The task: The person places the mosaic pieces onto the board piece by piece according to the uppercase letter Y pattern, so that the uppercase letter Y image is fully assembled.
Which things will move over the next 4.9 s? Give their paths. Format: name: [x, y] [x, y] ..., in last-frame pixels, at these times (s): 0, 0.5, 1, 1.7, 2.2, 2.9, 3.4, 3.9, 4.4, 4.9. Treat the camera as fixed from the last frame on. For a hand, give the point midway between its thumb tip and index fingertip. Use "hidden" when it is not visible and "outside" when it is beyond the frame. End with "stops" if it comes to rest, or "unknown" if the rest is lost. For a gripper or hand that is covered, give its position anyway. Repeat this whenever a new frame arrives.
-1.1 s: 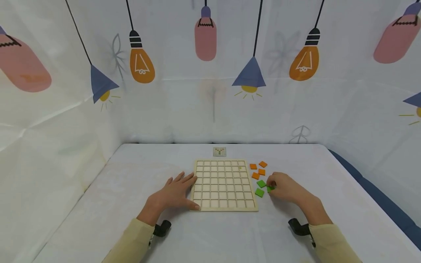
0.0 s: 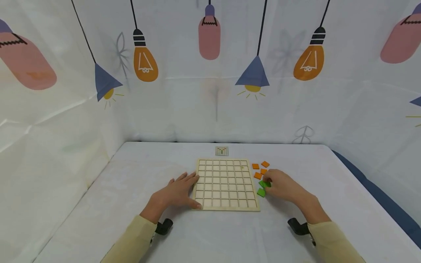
green square mosaic tile: [267, 185] [261, 181] [250, 182] [237, 184] [232, 184] [225, 190] [224, 192] stops
right hand: [267, 190] [259, 186] [250, 186] [236, 188] [230, 188] [223, 194] [222, 197] [222, 198] [223, 197] [226, 198]

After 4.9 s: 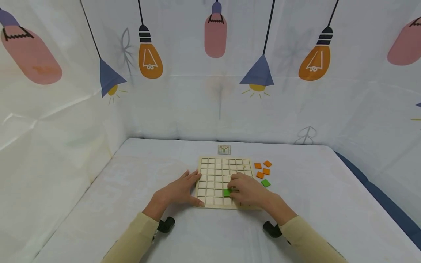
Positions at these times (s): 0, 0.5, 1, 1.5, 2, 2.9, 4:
right hand: [229, 196] [236, 193] [247, 188] [256, 185] [263, 185] [269, 187] [268, 188]

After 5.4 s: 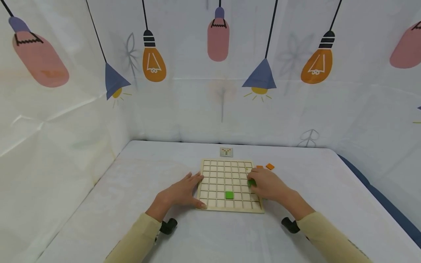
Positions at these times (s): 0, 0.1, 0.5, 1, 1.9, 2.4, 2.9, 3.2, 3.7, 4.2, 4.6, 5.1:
green square mosaic tile: [252, 183] [250, 183] [246, 182] [241, 182] [232, 185] [229, 186] stops
right hand: [252, 186] [251, 186] [247, 187] [241, 187] [232, 190] [228, 189] [227, 190] [228, 191] [227, 191] [229, 189] [234, 187] [243, 186]

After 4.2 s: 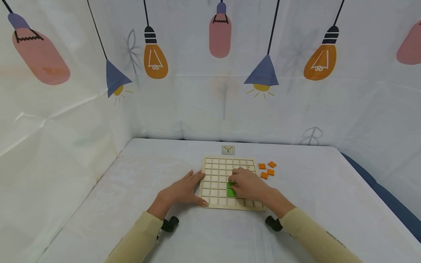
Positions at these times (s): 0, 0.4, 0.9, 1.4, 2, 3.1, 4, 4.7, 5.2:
green square mosaic tile: hidden hidden hidden hidden hidden [269, 189] [267, 188] [259, 186] [253, 184]
right hand: [231, 187] [236, 185] [245, 184] [253, 185] [258, 187] [271, 194] [268, 192] [259, 190] [253, 188]

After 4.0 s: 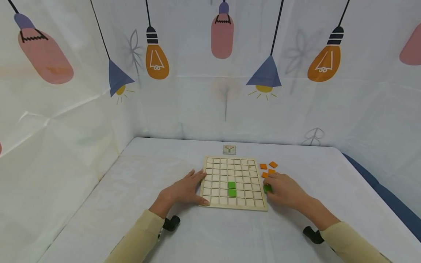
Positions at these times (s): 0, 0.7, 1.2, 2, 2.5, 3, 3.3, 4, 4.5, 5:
green square mosaic tile: [268, 188] [260, 186] [254, 185] [245, 181] [240, 179] [235, 178] [234, 178] stops
right hand: [269, 193] [260, 190] [254, 188] [245, 185] [239, 183] [235, 182] [234, 182] [231, 181] [232, 181] [236, 180]

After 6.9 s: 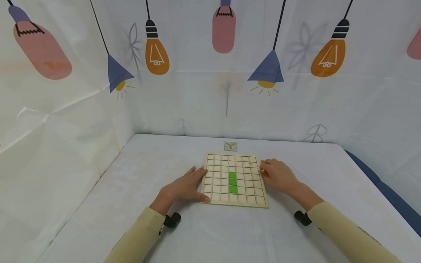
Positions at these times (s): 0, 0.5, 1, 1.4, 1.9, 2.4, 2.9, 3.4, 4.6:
orange square mosaic tile: [265, 172] [267, 173] [267, 172] [266, 172] [266, 173] [264, 172] [259, 171] [256, 169] [240, 164]
right hand: [265, 175] [269, 176] [270, 176] [270, 176] [270, 177] [267, 175] [261, 174] [257, 171] [241, 167]

